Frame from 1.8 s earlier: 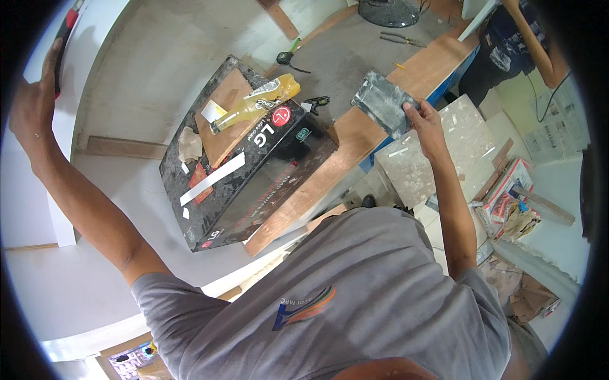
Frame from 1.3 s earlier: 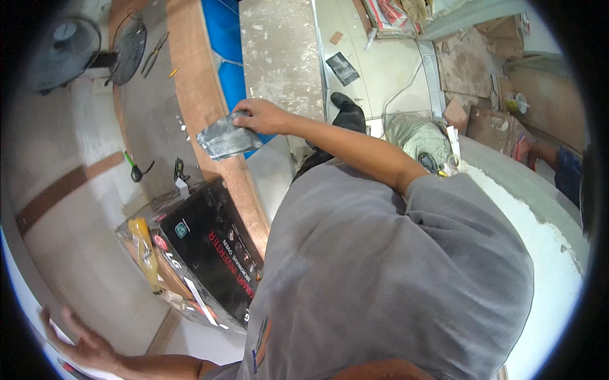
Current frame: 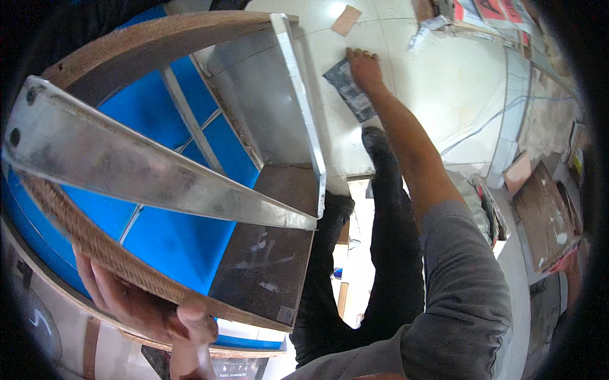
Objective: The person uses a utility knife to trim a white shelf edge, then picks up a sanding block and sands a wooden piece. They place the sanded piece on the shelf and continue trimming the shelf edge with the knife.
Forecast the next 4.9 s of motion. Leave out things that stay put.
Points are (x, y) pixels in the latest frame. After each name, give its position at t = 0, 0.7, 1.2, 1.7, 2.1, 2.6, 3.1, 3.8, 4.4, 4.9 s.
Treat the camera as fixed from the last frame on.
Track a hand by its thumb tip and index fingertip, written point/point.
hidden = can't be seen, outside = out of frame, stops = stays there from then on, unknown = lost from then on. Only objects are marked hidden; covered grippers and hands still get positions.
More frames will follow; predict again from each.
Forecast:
large dark sandpaper sheet: (350, 91) (350, 91) (365, 102) (417, 302) hidden outside outside outside outside outside
small wooden block: (346, 20) (346, 21) (368, 72) (501, 254) hidden hidden outside outside outside outside
left hand: (197, 317)/(82, 253) (201, 321)/(81, 277) (198, 311)/(81, 274) (214, 266)/(121, 222) unknown
right hand: (353, 63)/(348, 50) (346, 33)/(335, 20) (365, 89)/(361, 78) (456, 226)/(472, 181) unknown

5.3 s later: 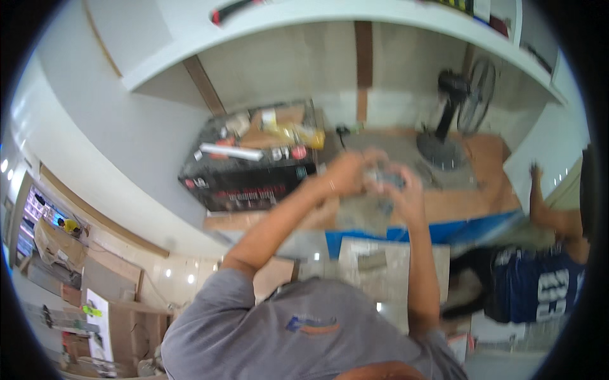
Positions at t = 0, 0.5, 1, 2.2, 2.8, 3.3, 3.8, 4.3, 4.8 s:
large dark sandpaper sheet: (383, 185) (348, 151) (312, 81) (330, 124) (318, 136) (308, 141) (304, 96) (279, 41) (280, 21)
small wooden block: (387, 180) (357, 140) (315, 92) (336, 110) (331, 130) (310, 151) (300, 100) (291, 57) (284, 24)
left hand: (373, 187)/(379, 160) (328, 145)/(328, 132) (301, 91)/(294, 72) (325, 121)/(340, 85) (321, 133)/(330, 101) (300, 143)/(307, 119) (295, 106)/(297, 72) (279, 47)/(270, 20) (281, 32)/(270, 7)
right hand: (381, 185)/(387, 165) (353, 164)/(366, 138) (323, 78)/(335, 66) (336, 120)/(358, 86) (333, 134)/(337, 112) (314, 151)/(309, 138) (315, 105)/(298, 74) (294, 42)/(278, 20) (301, 29)/(291, 11)

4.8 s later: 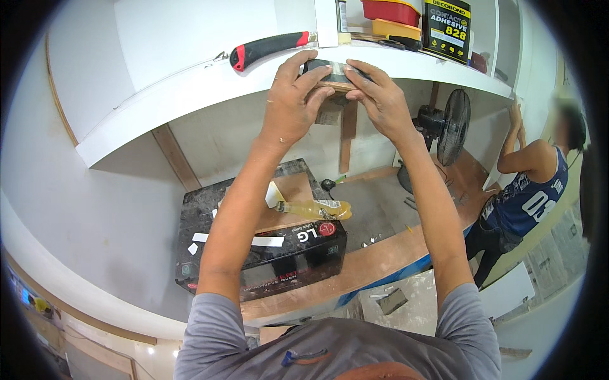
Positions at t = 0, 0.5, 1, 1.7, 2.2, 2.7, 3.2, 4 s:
large dark sandpaper sheet: (331, 81) (349, 134) (377, 142) (384, 130) (382, 192) (377, 221) (373, 238) (354, 242)
small wooden block: (336, 86) (363, 118) (402, 134) (378, 154) (375, 167) (375, 188) (375, 194) (366, 202)
left hand: (332, 96)/(326, 61) (347, 138)/(342, 95) (379, 166)/(368, 137) (358, 163)/(356, 147) (365, 182)/(359, 161) (366, 195)/(364, 156) (372, 214)/(365, 159) (349, 210)/(363, 154)
right hand: (351, 94)/(344, 69) (370, 120)/(380, 88) (396, 135)/(391, 126) (393, 148)/(384, 144) (408, 156)/(406, 160) (386, 183)/(386, 170) (383, 196)/(376, 177) (370, 222)/(374, 189)

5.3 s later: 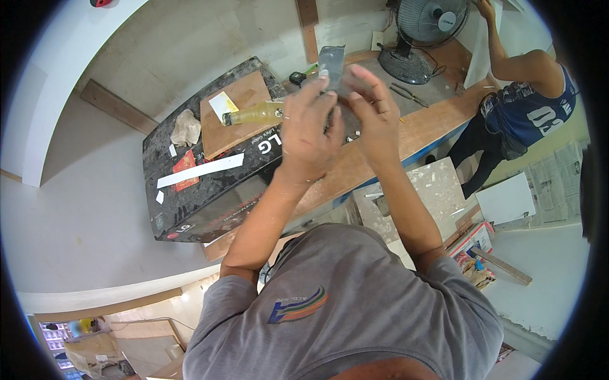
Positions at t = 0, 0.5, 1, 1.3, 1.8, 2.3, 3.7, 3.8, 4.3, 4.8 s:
large dark sandpaper sheet: (330, 76) (380, 94) (341, 86) (321, 74) (329, 85) (321, 80) outside outside outside outside
small wooden block: hidden hidden hidden (305, 38) (320, 44) hidden hidden hidden hidden hidden
left hand: (336, 114)/(337, 96) (364, 98)/(356, 59) (328, 49)/(321, 26) (302, 53)/(298, 41) (313, 54)/(308, 43) (313, 50)/(292, 26) outside outside outside outside
right hand: (347, 94)/(359, 62) (394, 85)/(383, 73) (365, 48)/(346, 37) (334, 62)/(322, 41) (349, 63)/(342, 52) (344, 70)/(345, 45) outside outside outside outside

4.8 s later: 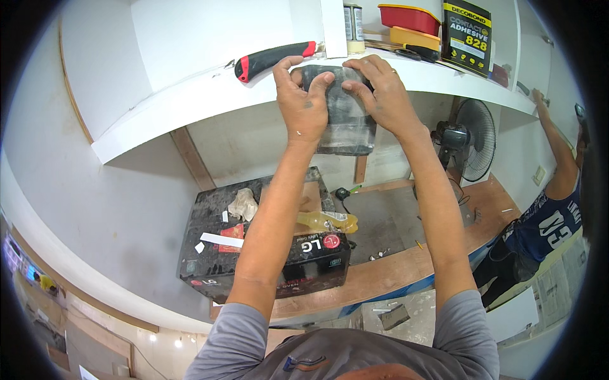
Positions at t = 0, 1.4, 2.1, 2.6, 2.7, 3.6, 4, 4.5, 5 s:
large dark sandpaper sheet: (343, 112) (348, 99) (295, 133) (140, 57) (147, 75) (153, 95) stops
metal file with black and yellow handle: (406, 51) (406, 51) (406, 51) (395, 47) (396, 48) (425, 37) (440, 58) (408, 79) (377, 66)
left hand: (329, 75)/(303, 61) (332, 83)/(334, 61) (270, 111)/(258, 82) (177, 52)/(191, 46) (186, 64)/(200, 55) (267, 62)/(263, 43) (266, 60)/(260, 43) (270, 59)/(262, 42) (271, 59)/(258, 43)
right hand: (343, 87)/(347, 64) (349, 71)/(351, 57) (356, 122)/(357, 79) (401, 47)/(414, 43) (402, 48)/(412, 44) (429, 39)/(427, 35) (478, 89)/(474, 71) (443, 95)/(437, 80) (411, 73)/(396, 60)

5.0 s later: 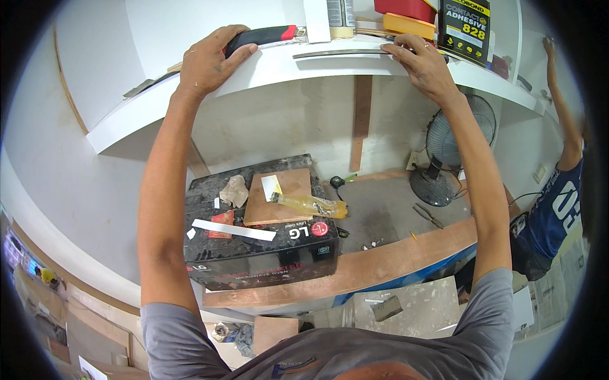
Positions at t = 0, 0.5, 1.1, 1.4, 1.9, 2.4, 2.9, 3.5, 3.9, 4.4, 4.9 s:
metal file with black and yellow handle: (366, 52) (360, 44) (359, 46) (358, 45) (357, 45) (355, 45) (361, 45) (357, 44) (362, 46) (362, 44) (354, 45)
left hand: (255, 47)/(244, 32) (255, 49)/(242, 34) (253, 49)/(240, 35) (250, 48)/(251, 24) (282, 52)/(270, 21) (292, 55)/(270, 21) (294, 56)/(271, 20) (294, 58)/(271, 20) stops
right hand: (401, 59)/(384, 46) (387, 51)/(380, 39) (383, 52)/(379, 42) (384, 48)/(381, 39) (383, 52)/(379, 41) (383, 50)/(378, 40) (387, 50)/(382, 40) (385, 49)/(379, 39) (390, 51)/(384, 43) (390, 50)/(381, 38) (382, 52)/(374, 40)

